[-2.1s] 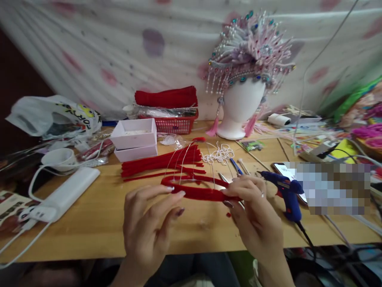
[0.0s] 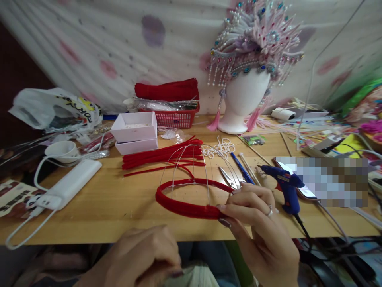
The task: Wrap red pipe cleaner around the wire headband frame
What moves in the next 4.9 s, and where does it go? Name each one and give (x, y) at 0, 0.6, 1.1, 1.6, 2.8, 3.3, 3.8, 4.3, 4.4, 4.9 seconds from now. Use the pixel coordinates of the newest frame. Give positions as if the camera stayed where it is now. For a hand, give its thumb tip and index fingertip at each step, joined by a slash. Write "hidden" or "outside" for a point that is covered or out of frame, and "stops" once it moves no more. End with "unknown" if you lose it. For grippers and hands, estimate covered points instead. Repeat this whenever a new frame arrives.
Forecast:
red-wrapped wire headband frame: (196, 190) (207, 174) (201, 173) (198, 184) (198, 184) (198, 184) (198, 184) (198, 183) (200, 186) (195, 197)
left hand: (176, 261)/(180, 275) (124, 175)/(117, 168) (121, 176)/(115, 184) (178, 225)/(181, 230) (171, 237)/(166, 243) (112, 208)/(112, 234) (129, 208)/(126, 226) (179, 223)/(186, 221) (182, 221)/(191, 225) (188, 243)/(178, 234)
right hand: (226, 210)/(219, 213) (236, 195)/(235, 193) (211, 199)/(207, 201) (188, 245)/(189, 218) (356, 256)/(320, 270) (281, 219)/(277, 201) (255, 214)/(242, 200) (219, 206)/(216, 202) (222, 204)/(219, 208) (243, 182)/(235, 193)

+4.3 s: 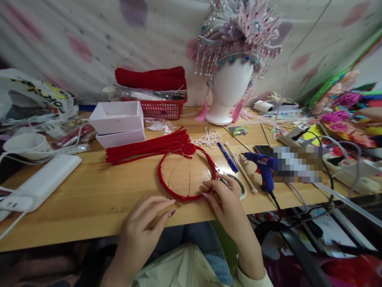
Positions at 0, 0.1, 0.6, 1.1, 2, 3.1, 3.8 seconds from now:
red-wrapped wire headband frame: (187, 171) (189, 173) (185, 182) (189, 182) (189, 187) (187, 183) (186, 182)
left hand: (170, 209)/(177, 207) (173, 207)/(181, 209) (178, 225)/(169, 218) (179, 204)/(185, 199) (180, 210)/(184, 208) (170, 202)/(179, 210) (177, 206)/(184, 210)
right hand: (207, 191)/(204, 187) (210, 189)/(207, 193) (228, 165)/(221, 175) (221, 163)/(218, 153) (220, 172)/(219, 157) (213, 178)/(224, 161) (210, 179)/(220, 162)

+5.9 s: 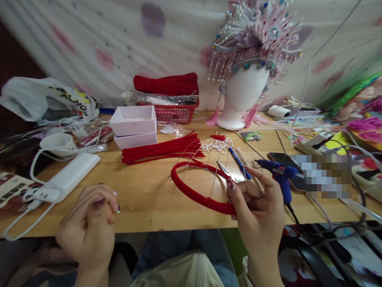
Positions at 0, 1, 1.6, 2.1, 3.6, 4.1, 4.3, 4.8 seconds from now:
red-wrapped wire headband frame: (208, 179) (210, 181) (214, 173) (212, 177) (212, 185) (211, 188) (212, 190) (209, 190)
left hand: (99, 192)/(108, 224) (167, 201)/(164, 204) (135, 193)/(138, 178) (195, 196)/(209, 200) (204, 201)/(206, 198) (204, 201)/(205, 202) (208, 207)/(205, 208) (208, 207)/(207, 219)
right hand: (230, 183)/(243, 172) (240, 176)/(254, 164) (247, 162)/(259, 154) (246, 164)/(257, 155) (233, 198)/(224, 201) (229, 204)/(216, 203) (229, 207)/(218, 209) (230, 217)/(216, 222)

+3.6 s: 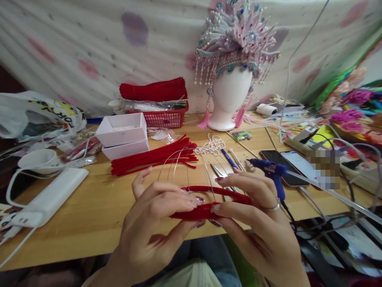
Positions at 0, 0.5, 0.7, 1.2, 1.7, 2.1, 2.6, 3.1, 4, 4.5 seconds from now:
red-wrapped wire headband frame: (202, 194) (201, 196) (201, 199) (198, 199) (197, 197) (196, 198) (196, 199) (197, 186) (199, 182) (194, 181)
left hand: (194, 212)/(194, 209) (194, 212)/(195, 213) (198, 219)/(195, 220) (197, 219)/(197, 232) (192, 222)/(194, 215) (190, 218)/(200, 219) (184, 211)/(190, 227) (143, 203)/(152, 220) unknown
right hand: (224, 205)/(214, 210) (220, 212)/(206, 214) (220, 215)/(208, 220) (222, 225)/(207, 234) (218, 220)/(211, 214) (212, 221)/(205, 216) (208, 220)/(198, 213) (218, 202)/(212, 190) (217, 196)/(216, 183) (213, 197)/(210, 186)

